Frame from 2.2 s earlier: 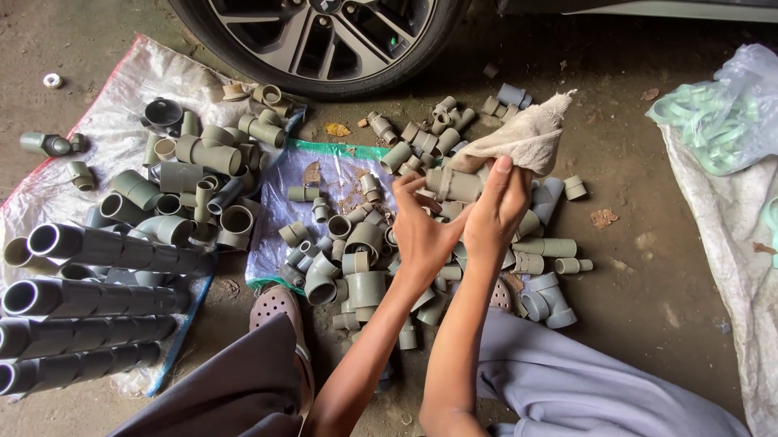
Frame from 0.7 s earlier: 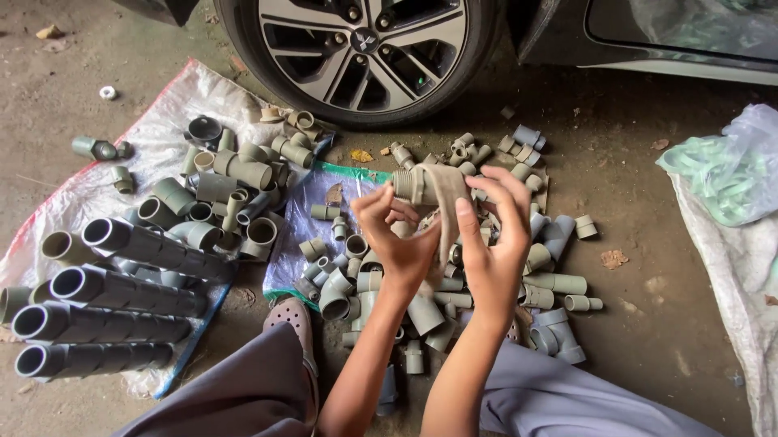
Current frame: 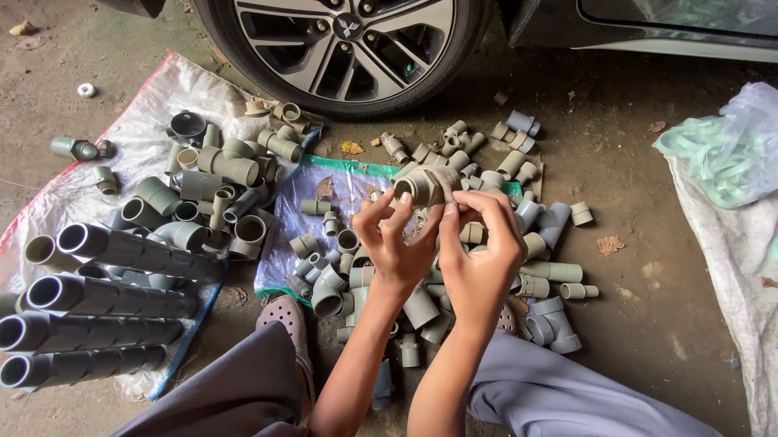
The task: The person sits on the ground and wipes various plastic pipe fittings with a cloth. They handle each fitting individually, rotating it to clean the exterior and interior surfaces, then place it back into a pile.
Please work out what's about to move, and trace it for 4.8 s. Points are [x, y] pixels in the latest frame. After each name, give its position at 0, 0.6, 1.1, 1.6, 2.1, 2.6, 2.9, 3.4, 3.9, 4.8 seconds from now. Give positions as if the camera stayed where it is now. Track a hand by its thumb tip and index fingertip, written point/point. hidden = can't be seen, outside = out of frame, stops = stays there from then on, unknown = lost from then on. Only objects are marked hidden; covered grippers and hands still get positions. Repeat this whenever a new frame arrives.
beige wiping cloth: [445, 187] [443, 203] [464, 216] [484, 224] [468, 240] [466, 221] [451, 220] [461, 223] [469, 219] [456, 248]
grey threaded pipe adapter: [419, 187] [410, 189] [433, 198] [459, 202] [462, 220] [444, 208] [441, 207] [448, 207] [445, 206] [465, 220]
left hand: [434, 198]/[410, 195] [426, 203]/[388, 197] [449, 216]/[406, 201] [426, 201]/[435, 170] [469, 237]/[467, 199] [442, 200]/[437, 211] [444, 196]/[442, 188] [452, 215]/[439, 197] [440, 208]/[435, 198] [469, 235]/[473, 197]
right hand: [453, 203]/[453, 197] [450, 208]/[469, 172] [453, 209]/[453, 176] [496, 195]/[503, 178] [496, 191]/[478, 200] [463, 192]/[457, 197] [467, 188]/[454, 196] [473, 186]/[461, 207] [466, 188]/[456, 195] [499, 202]/[474, 213]

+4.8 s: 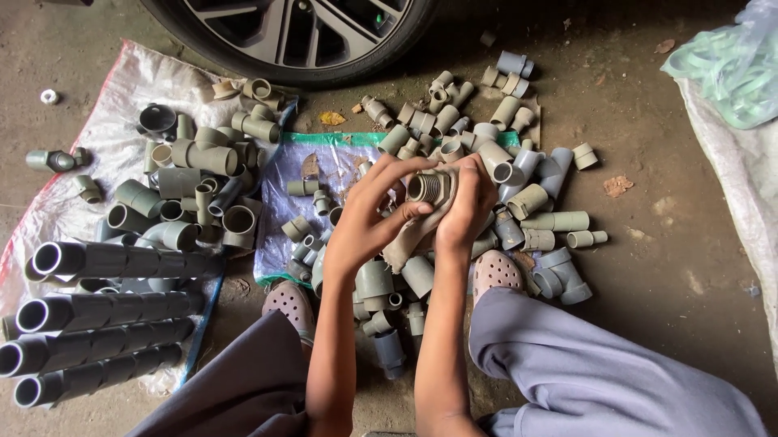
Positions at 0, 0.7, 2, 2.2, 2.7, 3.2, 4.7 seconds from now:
beige wiping cloth: [428, 218] [433, 221] [440, 190] [463, 192] [470, 213] [443, 206] [452, 186]
grey threaded pipe adapter: [430, 188] [426, 193] [413, 174] [429, 178] [419, 186] [409, 174] [415, 176]
left hand: [434, 205]/[433, 163] [437, 200]/[420, 176] [409, 186]/[408, 156] [409, 188]/[411, 161] [399, 184]/[407, 158] stops
right hand: [468, 162]/[443, 178] [461, 163]/[439, 179] [460, 165]/[449, 152] [510, 168]/[499, 154] [474, 176]/[466, 173] [436, 181]/[426, 194] [442, 159]/[435, 170]

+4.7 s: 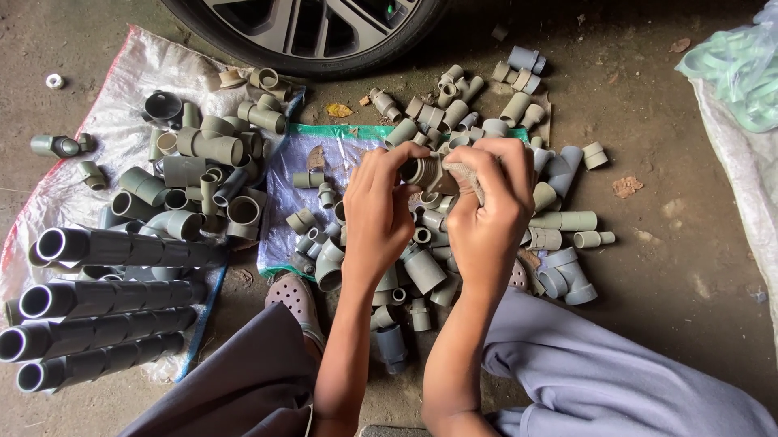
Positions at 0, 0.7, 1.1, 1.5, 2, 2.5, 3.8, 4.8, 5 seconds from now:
beige wiping cloth: [467, 182] [455, 181] [451, 186] [445, 185] [444, 185] [444, 190] [440, 212] [448, 199] [441, 199]
grey threaded pipe adapter: [428, 171] [403, 143] [414, 151] [399, 140] [398, 143] [391, 147] [406, 165] [410, 170] [405, 173]
left hand: [415, 176]/[421, 148] [405, 166]/[375, 147] [410, 167]/[384, 152] [392, 162]/[366, 152] [385, 165]/[360, 150] [367, 168]/[351, 150] [382, 184]/[373, 155] [418, 194]/[405, 137] [420, 196]/[356, 122]
right hand: [458, 154]/[450, 165] [443, 156]/[435, 165] [432, 161]/[436, 159] [427, 164]/[430, 159] [428, 162]/[433, 156] [426, 166]/[432, 165] [426, 190]/[437, 180] [464, 155]/[460, 148] [459, 156]/[455, 151]

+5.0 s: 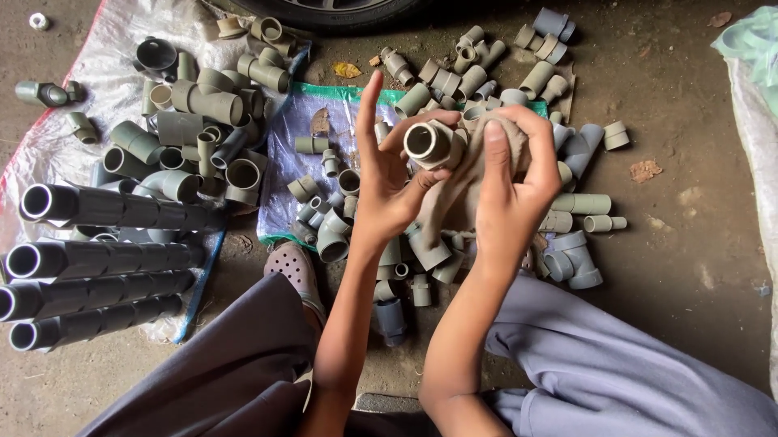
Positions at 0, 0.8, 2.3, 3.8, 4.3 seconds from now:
beige wiping cloth: [472, 176] [472, 182] [508, 195] [503, 234] [494, 213]
grey threaded pipe adapter: [433, 144] [422, 139] [466, 165] [439, 206] [454, 195]
left hand: [448, 171]/[379, 80] [417, 155]/[374, 98] [454, 173]/[441, 116] [396, 216]/[438, 127] [416, 213]/[424, 108]
right hand: [498, 127]/[492, 121] [464, 141]/[456, 137] [549, 150]/[545, 140] [528, 183]/[501, 193] [499, 166]/[470, 179]

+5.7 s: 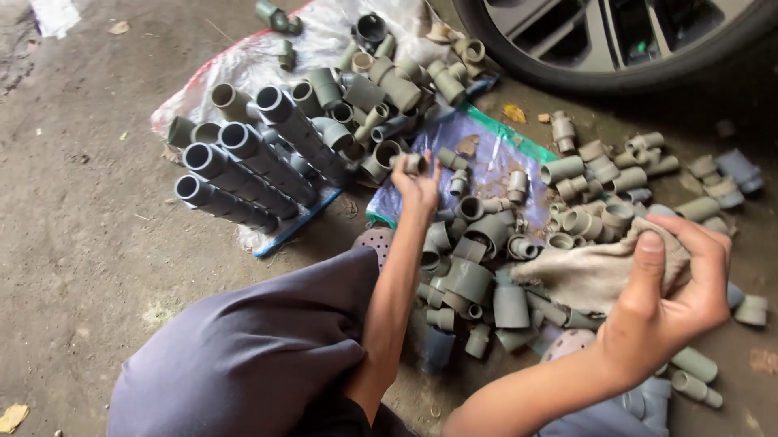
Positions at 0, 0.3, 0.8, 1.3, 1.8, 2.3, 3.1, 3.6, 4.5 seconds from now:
beige wiping cloth: [596, 267] [589, 263] [594, 266] [648, 279] [660, 280] [722, 295] [684, 281] [670, 280] [622, 214]
grey-green pipe reducer socket: [472, 208] [472, 208] [472, 208] [472, 208] [472, 208] [553, 169] [591, 186] [612, 195] [611, 169]
left hand: [408, 158]/[408, 157] [377, 121]/[361, 105] [469, 150]/[471, 125] [470, 190]/[465, 177] [482, 220]/[479, 179] [535, 174]/[526, 131] [589, 202]/[591, 150] [603, 205]/[574, 141] [598, 183]/[558, 151]
right hand: [656, 231]/[654, 221] [639, 222]/[637, 213] [651, 224]/[651, 214] [714, 248]/[709, 238] [735, 251]/[736, 238] [776, 271]/outside [743, 254]/[769, 244] [717, 254]/[743, 242] [617, 204]/[638, 188]

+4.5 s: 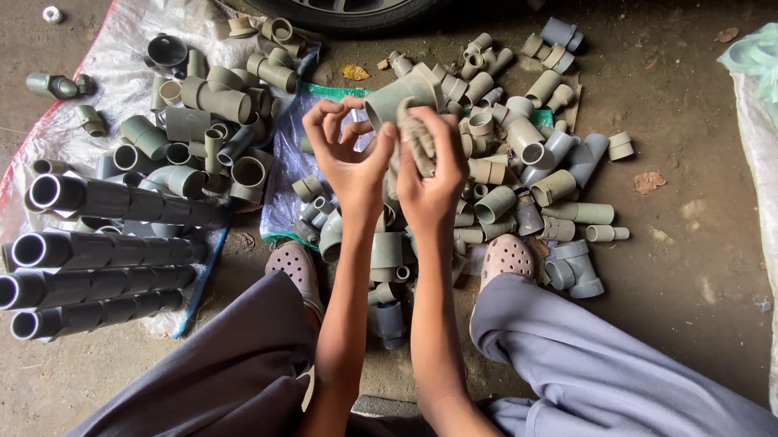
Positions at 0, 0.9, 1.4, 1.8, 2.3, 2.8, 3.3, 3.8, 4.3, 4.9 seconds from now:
beige wiping cloth: [416, 143] [414, 167] [436, 137] [442, 149] [443, 156] [441, 156] [433, 159] [460, 122] [450, 144] [475, 133]
grey-green pipe reducer socket: [404, 100] [388, 94] [402, 94] [407, 107] [398, 121] [400, 113] [401, 117] [419, 120] [399, 110] [425, 133]
left hand: [389, 123]/[339, 109] [364, 119]/[324, 111] [394, 126]/[336, 107] [415, 136]/[360, 108] [412, 138]/[369, 134] [412, 139]/[368, 134] [404, 145]/[379, 137] [421, 155]/[404, 138] [403, 144]/[385, 134] [415, 160]/[370, 133]
right hand: [409, 135]/[412, 114] [412, 144]/[403, 141] [447, 120]/[438, 111] [453, 117]/[458, 104] [438, 126]/[435, 110] [451, 123]/[451, 105] [447, 112]/[439, 98] [472, 125]/[447, 103] [473, 125]/[447, 115] [481, 114]/[481, 92]

